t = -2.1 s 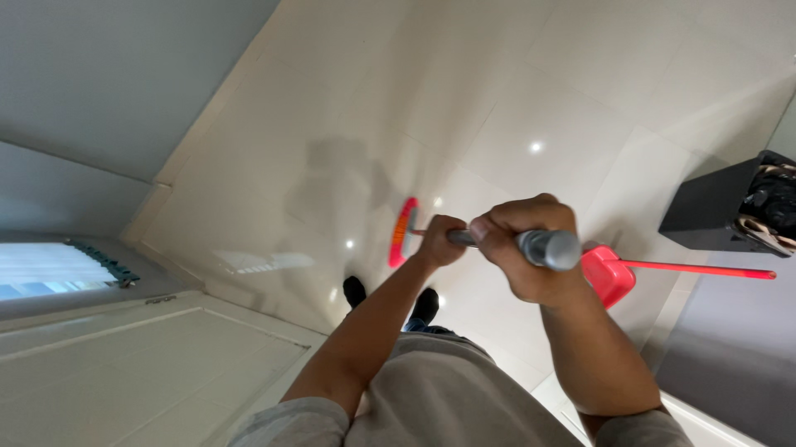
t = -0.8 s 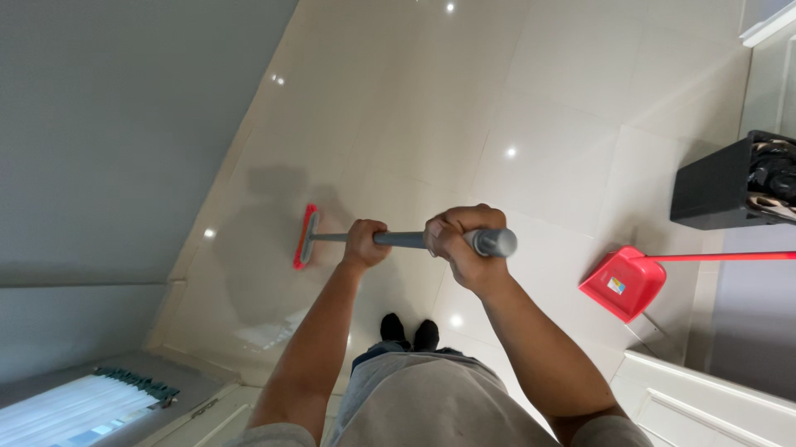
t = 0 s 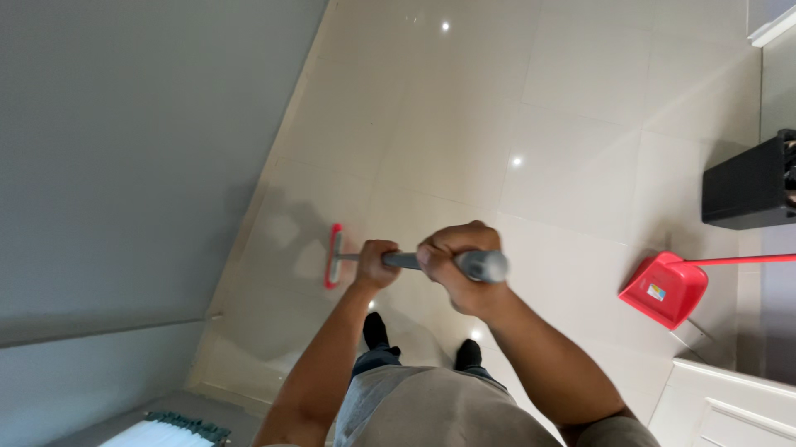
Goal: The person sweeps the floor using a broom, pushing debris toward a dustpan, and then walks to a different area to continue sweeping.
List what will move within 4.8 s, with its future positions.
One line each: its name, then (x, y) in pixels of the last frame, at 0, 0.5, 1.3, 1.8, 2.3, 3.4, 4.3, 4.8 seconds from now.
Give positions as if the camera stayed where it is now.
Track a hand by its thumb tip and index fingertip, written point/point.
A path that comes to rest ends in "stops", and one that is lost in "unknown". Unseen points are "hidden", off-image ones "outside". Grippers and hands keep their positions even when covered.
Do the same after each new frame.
red broom with gray handle: (393, 260) (392, 250) (391, 239) (271, 204) (298, 201) (285, 179) (222, 130) (279, 151)
left hand: (401, 256)/(395, 259) (425, 258)/(414, 263) (432, 247)/(424, 252) (309, 209)/(298, 220) (355, 216)/(342, 225) (330, 193)/(324, 197) (286, 163)/(276, 165) (341, 172)/(329, 187)
right hand: (426, 252)/(456, 276) (375, 236)/(410, 263) (370, 229)/(403, 254) (238, 191)/(260, 211) (225, 162)/(242, 191) (240, 139)/(241, 154) (155, 66)/(152, 91) (212, 79)/(211, 99)

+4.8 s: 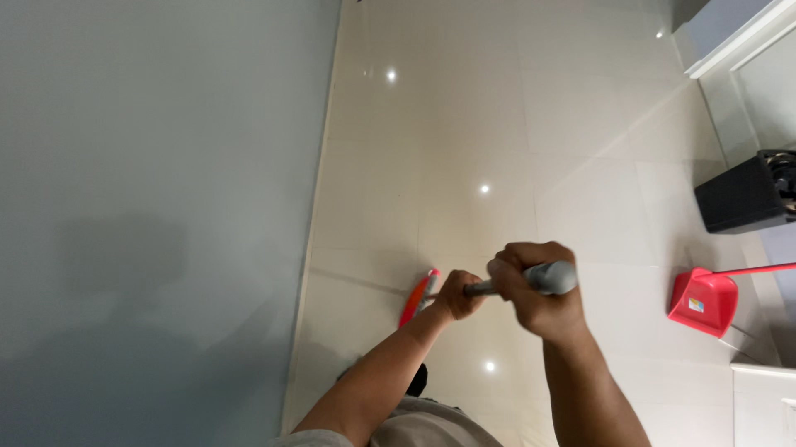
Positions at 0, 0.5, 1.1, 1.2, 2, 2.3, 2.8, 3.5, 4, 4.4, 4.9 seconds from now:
red broom with gray handle: (474, 289) (391, 237) (411, 227) (385, 213) (438, 220) (411, 207) (432, 183) (414, 146) (405, 132) (426, 134) (407, 138)
left hand: (486, 281)/(470, 297) (408, 242)/(391, 251) (431, 242)/(417, 247) (403, 225)/(387, 232) (454, 236)/(437, 241) (423, 220)/(408, 223) (440, 204)/(427, 206) (436, 179)/(425, 185) (418, 160)/(406, 164) (441, 169)/(425, 173) (424, 157)/(409, 171)
right hand: (503, 264)/(530, 292) (420, 228)/(424, 245) (425, 194)/(432, 221) (409, 188)/(413, 212) (446, 188)/(470, 216) (433, 188)/(437, 209) (477, 151)/(485, 179) (411, 81)/(417, 99) (422, 81)/(425, 100) (458, 72)/(469, 95) (425, 85)/(438, 102)

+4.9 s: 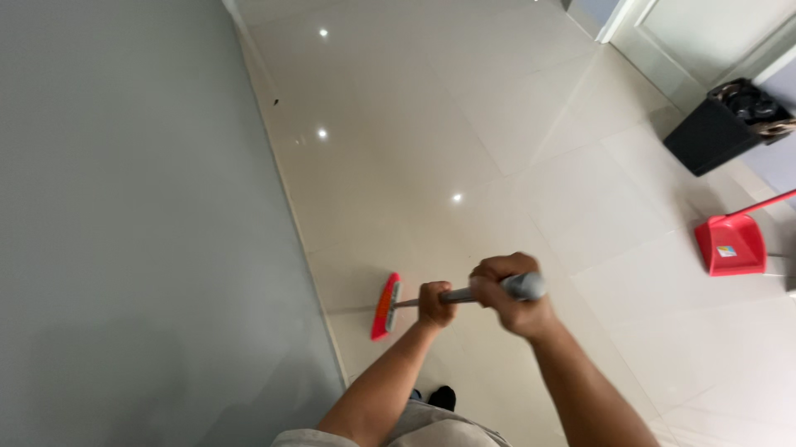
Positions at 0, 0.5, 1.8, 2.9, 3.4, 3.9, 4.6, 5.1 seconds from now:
red broom with gray handle: (450, 297) (474, 270) (419, 219) (466, 223) (384, 164) (413, 167) (379, 155) (415, 140)
left hand: (458, 284)/(445, 299) (488, 264)/(473, 279) (441, 229)/(423, 238) (489, 239)/(472, 248) (406, 186)/(393, 194) (441, 198)/(431, 206) (402, 176)/(390, 190) (444, 169)/(432, 179)
right hand: (478, 278)/(506, 297) (497, 249)/(532, 275) (444, 172)/(452, 200) (486, 167)/(493, 194) (407, 105)/(415, 130) (402, 96)/(405, 115) (395, 90)/(397, 105) (413, 69)/(414, 91)

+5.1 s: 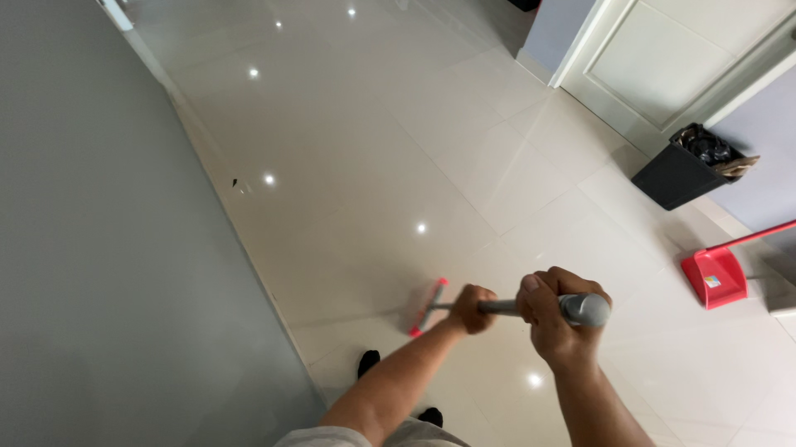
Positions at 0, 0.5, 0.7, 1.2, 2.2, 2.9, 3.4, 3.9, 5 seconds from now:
red broom with gray handle: (489, 307) (455, 288) (471, 284) (400, 229) (434, 235) (414, 185) (448, 197) (424, 163) (492, 173)
left hand: (498, 303)/(484, 314) (467, 291)/(453, 300) (489, 295)/(473, 305) (407, 243)/(397, 248) (441, 250)/(431, 255) (425, 208)/(416, 209) (463, 229)/(451, 232) (431, 191)/(419, 193) (496, 209)/(482, 213)
right hand: (530, 279)/(546, 317) (497, 250)/(509, 281) (480, 234)/(495, 266) (446, 195)/(453, 221) (476, 194)/(481, 217) (450, 136)/(454, 160) (466, 134)/(470, 154) (465, 116)/(466, 134) (526, 110)/(529, 127)

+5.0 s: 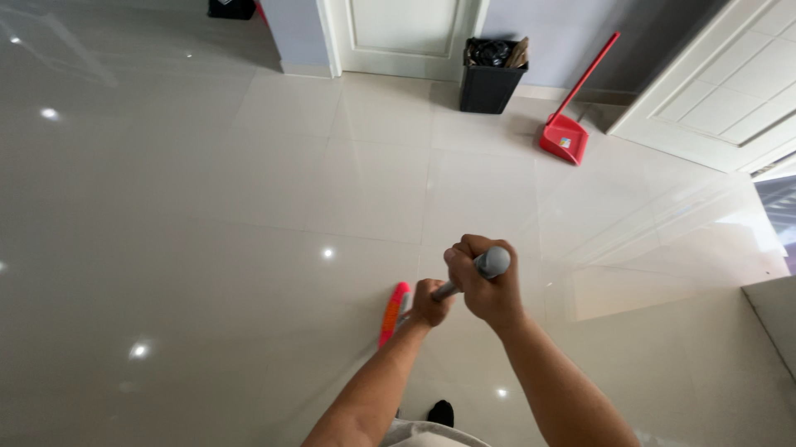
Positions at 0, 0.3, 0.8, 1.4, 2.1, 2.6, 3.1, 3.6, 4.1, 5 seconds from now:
red broom with gray handle: (442, 293) (426, 283) (430, 264) (555, 283) (548, 243) (550, 263) (599, 251) (608, 200) (638, 180) (646, 305)
left hand: (450, 291)/(442, 304) (440, 274)/(448, 279) (434, 268)/(422, 277) (552, 302)/(539, 300) (640, 185)/(607, 194) (640, 203)/(595, 205) (727, 179)/(673, 179) (735, 87)/(678, 127) (790, 33)/(720, 89) (778, 229)/(722, 224)
right hand: (454, 254)/(479, 278) (417, 244)/(441, 273) (455, 222)/(472, 240) (602, 231)/(622, 254) (523, 244)/(518, 275) (530, 281)/(520, 294) (573, 270)/(559, 284) (584, 234)/(573, 239) (606, 228)/(590, 236) (605, 327)/(597, 335)

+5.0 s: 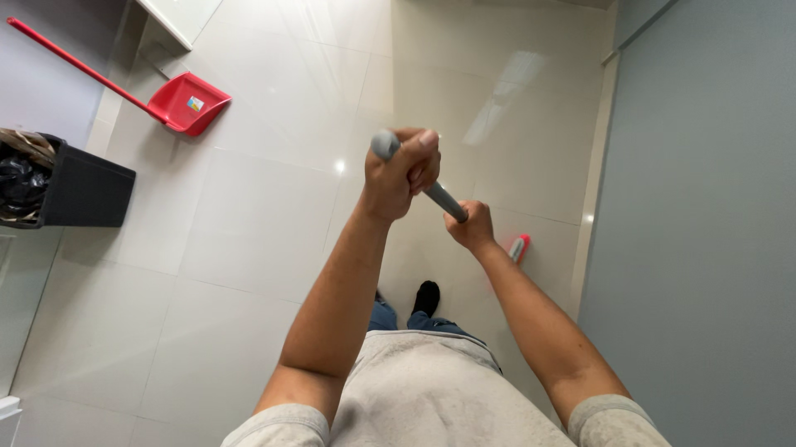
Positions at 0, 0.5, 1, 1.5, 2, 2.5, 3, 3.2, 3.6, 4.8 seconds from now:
red broom with gray handle: (455, 211) (363, 142) (464, 145) (442, 91) (472, 87) (431, 27) (449, 24) outside outside outside
left hand: (430, 127)/(405, 169) (352, 45)/(313, 95) (439, 68)/(417, 105) outside/(415, 19) outside/(453, 37) outside outside outside outside outside
right hand: (451, 211)/(458, 223) (356, 156)/(365, 161) (457, 162)/(464, 169) (410, 124)/(430, 128) (454, 119)/(463, 121) (413, 73)/(430, 75) (421, 75)/(433, 79) (405, 48)/(419, 51) (461, 50)/(474, 50) (366, 46)/(376, 44)

